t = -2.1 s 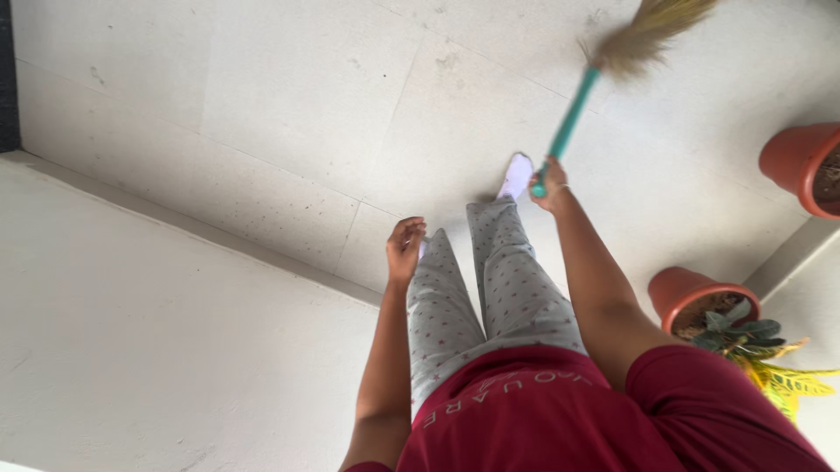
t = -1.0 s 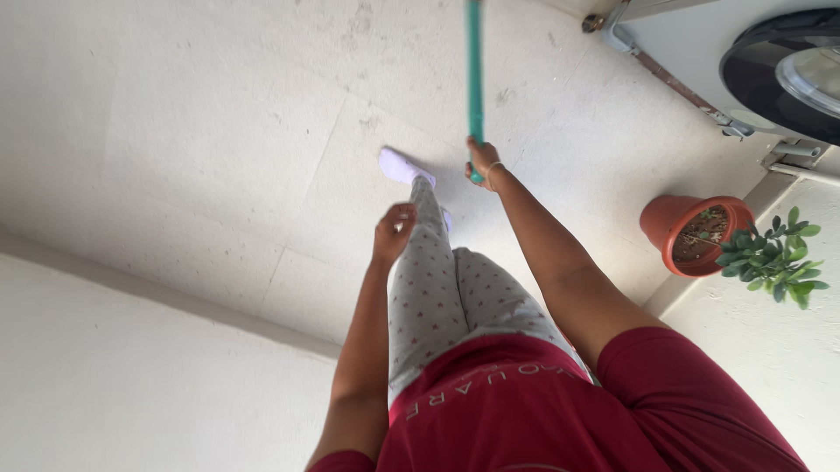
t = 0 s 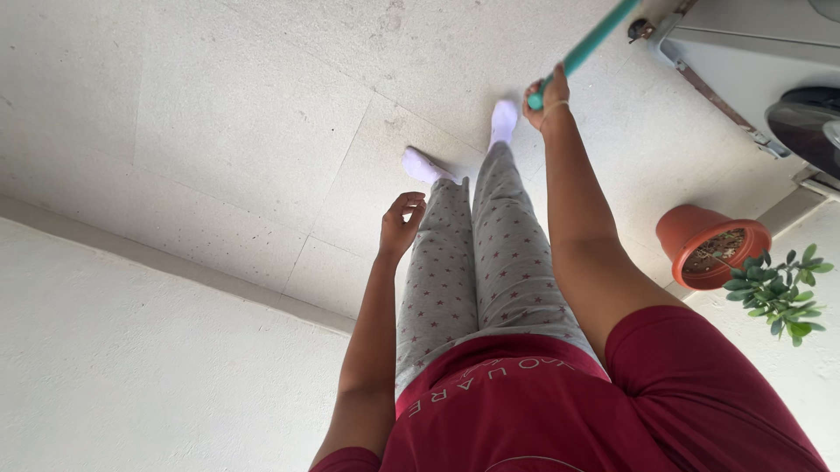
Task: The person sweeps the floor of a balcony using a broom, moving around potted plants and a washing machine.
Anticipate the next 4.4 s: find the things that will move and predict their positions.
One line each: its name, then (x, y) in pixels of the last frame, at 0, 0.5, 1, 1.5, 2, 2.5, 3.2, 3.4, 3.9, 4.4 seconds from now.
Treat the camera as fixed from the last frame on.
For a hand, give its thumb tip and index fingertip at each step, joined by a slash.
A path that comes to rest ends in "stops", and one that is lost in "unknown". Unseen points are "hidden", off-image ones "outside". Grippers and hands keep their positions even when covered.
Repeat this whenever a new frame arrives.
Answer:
grass broom with teal handle: (600, 35) outside outside outside outside outside (376, 254) (487, 250) (410, 80) (447, 327)
left hand: (422, 206)/(422, 198) (456, 158)/(452, 149) (479, 122)/(470, 107) (448, 122)/(435, 111) (436, 112)/(422, 103) (451, 113)/(439, 105) (411, 230)/(409, 226) (429, 252)/(427, 248) (471, 310)/(468, 304) (486, 331)/(480, 321)
right hand: (561, 66)/(541, 84) (450, 39)/(453, 68) outside outside outside (531, 78)/(537, 73) (529, 185)/(521, 158) (534, 189)/(521, 173) (505, 87)/(531, 63) (530, 247)/(511, 228)

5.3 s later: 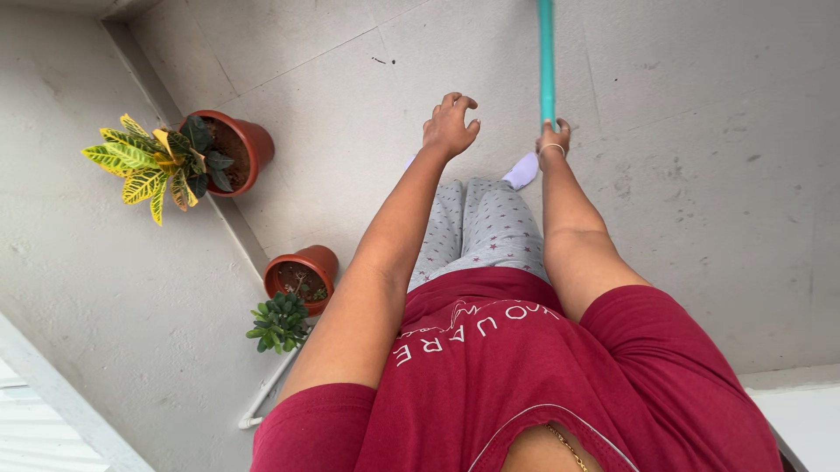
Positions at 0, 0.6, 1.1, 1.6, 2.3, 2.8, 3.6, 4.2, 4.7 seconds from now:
grass broom with teal handle: (546, 33) outside (379, 62) (270, 86) (243, 51) (201, 27) outside outside (584, 116)
left hand: (475, 126)/(472, 108) (540, 96)/(539, 80) (490, 65)/(487, 48) (237, 45)/(230, 36) (247, 111)/(250, 106) (242, 116)/(238, 113) (378, 97)/(382, 92) (609, 90)/(608, 87) (665, 107)/(663, 105)
right hand: (548, 113)/(558, 111) (756, 195)/(777, 202) (527, 159)/(536, 135) (338, 90)/(346, 97) (272, 57)/(262, 36) (239, 30)/(238, 21) (559, 88)/(569, 89) (748, 146)/(731, 155) (607, 199)/(623, 194)

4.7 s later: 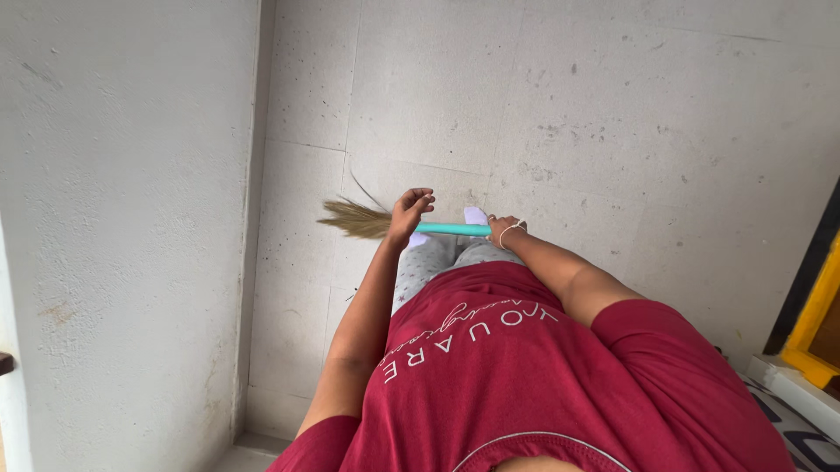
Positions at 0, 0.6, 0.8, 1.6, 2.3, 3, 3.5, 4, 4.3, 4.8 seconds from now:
grass broom with teal handle: (423, 227) (538, 64) (429, 81) (318, 125) (278, 39) outside outside outside outside outside
left hand: (427, 196)/(431, 192) (367, 204)/(372, 200) (354, 199)/(360, 195) (316, 236)/(324, 234) (302, 127)/(310, 126) (301, 79)/(309, 82) (272, 27)/(283, 28) (218, 0)/(229, 5) outside outside
right hand: (489, 237)/(497, 220) (525, 150)/(538, 161) (494, 191)/(511, 181) (382, 157)/(389, 142) (343, 88)/(357, 81) (462, 36)/(472, 48) (340, 27)/(355, 3) (362, 10)/(382, 8) outside outside

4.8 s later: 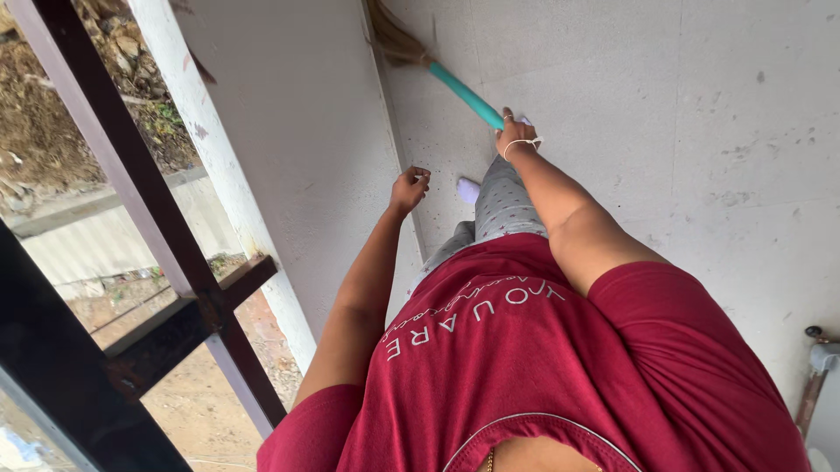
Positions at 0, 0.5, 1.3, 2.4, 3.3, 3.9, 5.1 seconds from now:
grass broom with teal handle: (437, 71) (388, 20) (414, 18) outside (604, 39) (528, 123) (631, 240)
left hand: (427, 180)/(427, 179) (428, 180)/(430, 176) (398, 153)/(404, 149) (387, 88)/(391, 88) (442, 105)/(445, 103) (475, 102)/(477, 100) (544, 55)/(544, 56)
right hand: (497, 133)/(505, 113) (450, 109)/(464, 103) (478, 88)/(493, 79) (571, 84)/(587, 89) (587, 148)/(597, 144) (574, 229)/(584, 214) (569, 207)/(566, 211)

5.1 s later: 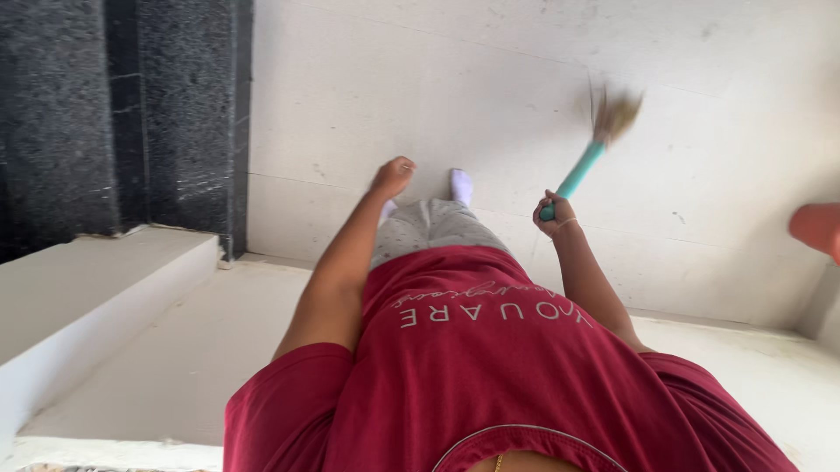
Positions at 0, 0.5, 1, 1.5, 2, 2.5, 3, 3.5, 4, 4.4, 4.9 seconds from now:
grass broom with teal handle: (593, 151) (426, 95) (568, 71) (554, 110) outside (628, 119) outside (703, 29) outside outside outside
left hand: (411, 171)/(411, 169) (333, 196)/(334, 193) (378, 168)/(381, 165) (401, 149)/(402, 147) (451, 118)/(455, 120) (490, 87)/(488, 90) (497, 59)/(496, 64) (518, 7)/(519, 13) outside outside outside
right hand: (540, 190)/(542, 192) (393, 177)/(397, 178) (495, 195)/(504, 192) (492, 170)/(496, 170) (551, 114)/(547, 120) (566, 146)/(563, 150) (581, 75)/(578, 82) (652, 64)/(660, 66) (564, 25)/(570, 18) outside/(659, 6) outside

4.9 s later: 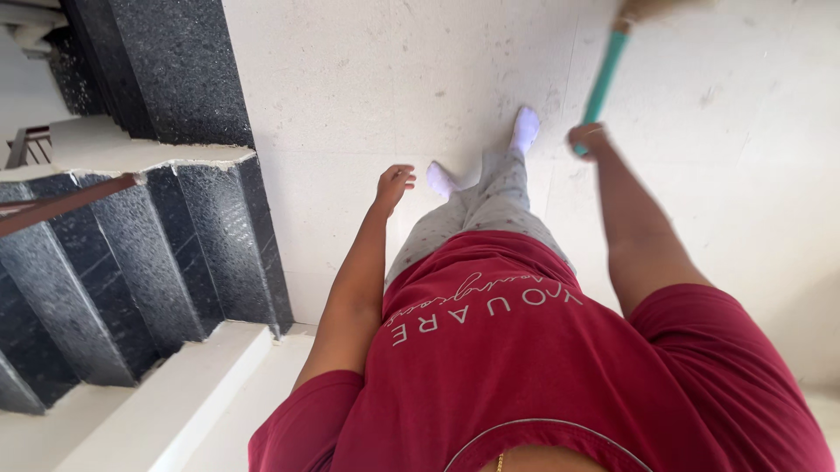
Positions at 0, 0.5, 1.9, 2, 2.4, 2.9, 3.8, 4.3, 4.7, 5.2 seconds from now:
grass broom with teal handle: (617, 41) (405, 64) (464, 14) (441, 37) outside outside outside outside outside outside
left hand: (408, 168)/(414, 167) (442, 161)/(447, 156) (470, 125)/(474, 122) (471, 115)/(474, 112) (486, 39)/(489, 39) outside outside outside outside outside
right hand: (569, 138)/(582, 136) (500, 126)/(507, 119) (539, 88)/(550, 65) (527, 97)/(535, 98) (603, 96)/(602, 95) outside/(677, 8) outside outside outside outside

